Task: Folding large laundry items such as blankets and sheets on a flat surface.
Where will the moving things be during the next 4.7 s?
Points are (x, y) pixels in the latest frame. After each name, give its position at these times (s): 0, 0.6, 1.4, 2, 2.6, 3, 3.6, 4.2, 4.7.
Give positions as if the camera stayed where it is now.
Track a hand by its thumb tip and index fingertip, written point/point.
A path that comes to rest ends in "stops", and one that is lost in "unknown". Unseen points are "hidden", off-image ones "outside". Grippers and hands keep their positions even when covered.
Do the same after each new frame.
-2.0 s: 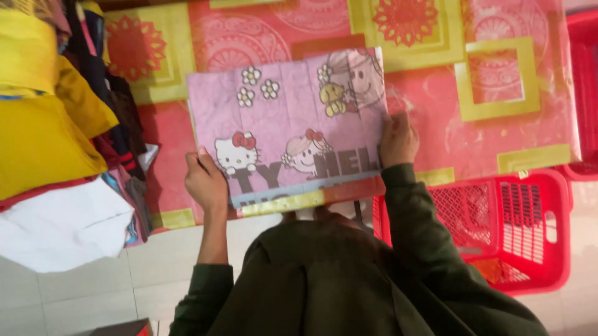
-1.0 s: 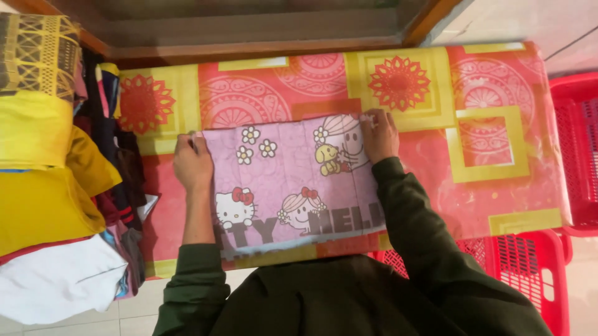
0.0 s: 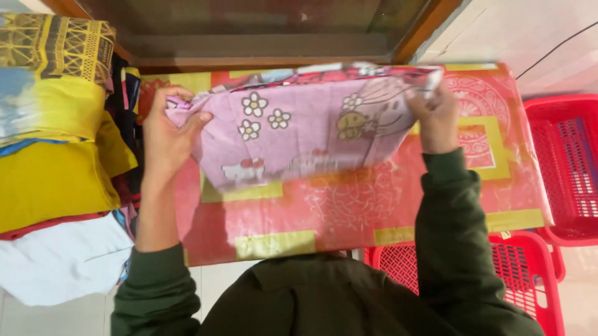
folded Hello Kitty sheet: (304, 121) (291, 166) (293, 167) (293, 161) (295, 163) (294, 163) (293, 162) (297, 164) (293, 168)
left hand: (211, 116)/(190, 96) (220, 221)/(224, 213) (269, 216)/(285, 192) (275, 200)/(279, 198) (223, 211)/(222, 220) (214, 230)/(214, 223) (213, 212)/(211, 214) (218, 155)/(207, 155) (217, 149)/(216, 156)
right hand: (405, 94)/(416, 73) (377, 213)/(370, 215) (316, 222)/(306, 188) (342, 204)/(341, 204) (362, 211)/(366, 221) (362, 223)/(359, 220) (349, 199)/(364, 184) (375, 190)/(385, 185) (375, 173)/(384, 166)

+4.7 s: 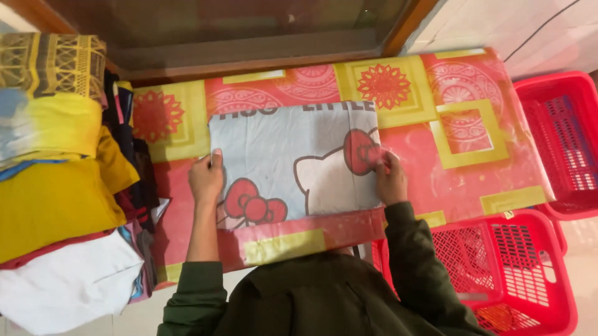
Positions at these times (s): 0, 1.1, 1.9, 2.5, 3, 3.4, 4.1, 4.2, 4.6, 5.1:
folded Hello Kitty sheet: (297, 163) (296, 167) (302, 171) (301, 172) (309, 172) (311, 177) (307, 179) (306, 182) (308, 168) (309, 174)
left hand: (219, 150)/(219, 158) (212, 147)/(212, 154) (212, 123)/(209, 130) (223, 174)/(214, 185) (230, 181)/(225, 182) (227, 207)/(226, 210) (276, 158)/(263, 141) (261, 165)/(245, 148) (290, 184)/(273, 160) (243, 216)/(218, 200)
right hand: (379, 161)/(387, 153) (367, 162)/(373, 159) (369, 112)/(374, 109) (362, 165)/(374, 173) (383, 178)/(390, 180) (397, 198)/(400, 206) (333, 167)/(346, 145) (344, 173)/(358, 152) (307, 197)/(326, 166) (356, 211)/(385, 186)

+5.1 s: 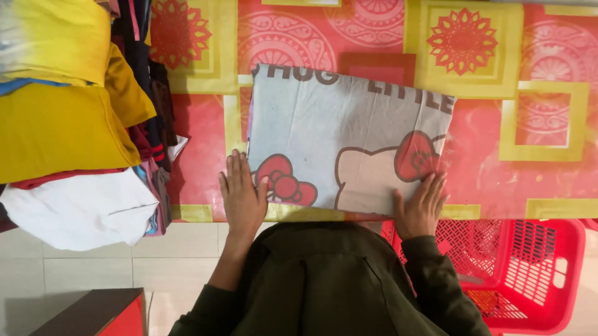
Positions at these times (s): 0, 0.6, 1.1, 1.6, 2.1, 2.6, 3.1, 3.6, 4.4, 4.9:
folded Hello Kitty sheet: (348, 143) (347, 143) (349, 149) (349, 150) (348, 149) (351, 152) (359, 128) (385, 188) (394, 187) (350, 182)
left hand: (268, 177)/(242, 154) (330, 99)/(315, 75) (277, 105)/(257, 85) (313, 168)/(301, 140) (255, 181)/(236, 162) (250, 194)/(252, 177) (288, 219)/(267, 205) (345, 244)/(322, 233) (328, 208)/(315, 189) (304, 172)/(293, 159)
right hand: (390, 192)/(430, 172) (358, 108)/(372, 82) (419, 123)/(449, 109) (346, 179)/(374, 155) (435, 191)/(457, 182) (441, 148)/(436, 160) (441, 121)/(447, 121) (404, 253)/(396, 253) (446, 203)/(465, 191) (392, 202)/(414, 181)

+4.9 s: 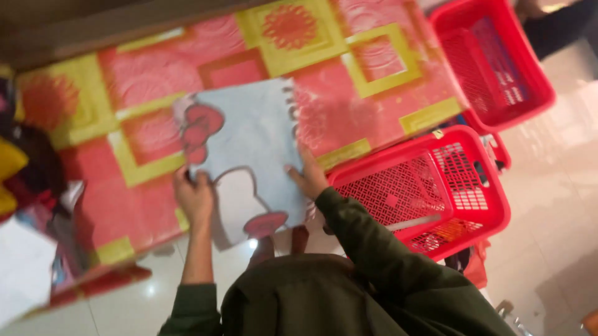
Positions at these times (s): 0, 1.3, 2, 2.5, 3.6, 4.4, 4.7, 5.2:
folded Hello Kitty sheet: (245, 161) (242, 152) (244, 148) (243, 141) (239, 136) (236, 138) (240, 148) (238, 144)
left hand: (200, 168)/(187, 161) (169, 119)/(168, 122) (163, 108)/(164, 111) (181, 95)/(176, 88) (189, 85)/(188, 75) (207, 92)/(197, 96) (181, 87)/(176, 95) (211, 139)/(194, 123)
right hand: (287, 162)/(298, 138) (273, 94)/(280, 87) (273, 84)/(274, 69) (262, 84)/(260, 78) (259, 76)/(269, 78) (246, 111)/(241, 88) (242, 120)/(239, 95) (240, 121)/(237, 95)

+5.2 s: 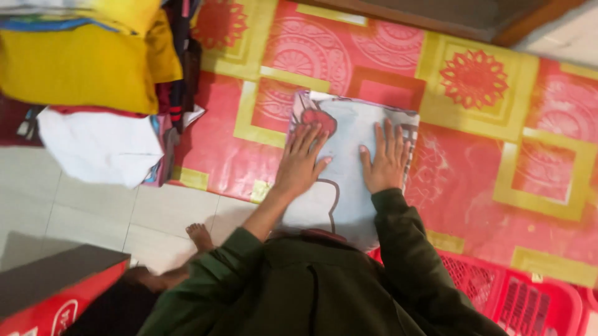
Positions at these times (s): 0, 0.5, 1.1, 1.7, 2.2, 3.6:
folded Hello Kitty sheet: (346, 170) (349, 168) (340, 168) (335, 197) (320, 193) (350, 155)
left hand: (326, 151)/(323, 129) (289, 181)/(282, 166) (284, 221)/(274, 214) (279, 252)/(279, 237) (223, 216)/(220, 203) (274, 94)/(270, 76)
right hand: (361, 148)/(377, 124) (401, 165)/(410, 149) (364, 243)/(381, 238) (358, 271)/(366, 264) (315, 283)/(312, 272) (426, 175)/(451, 160)

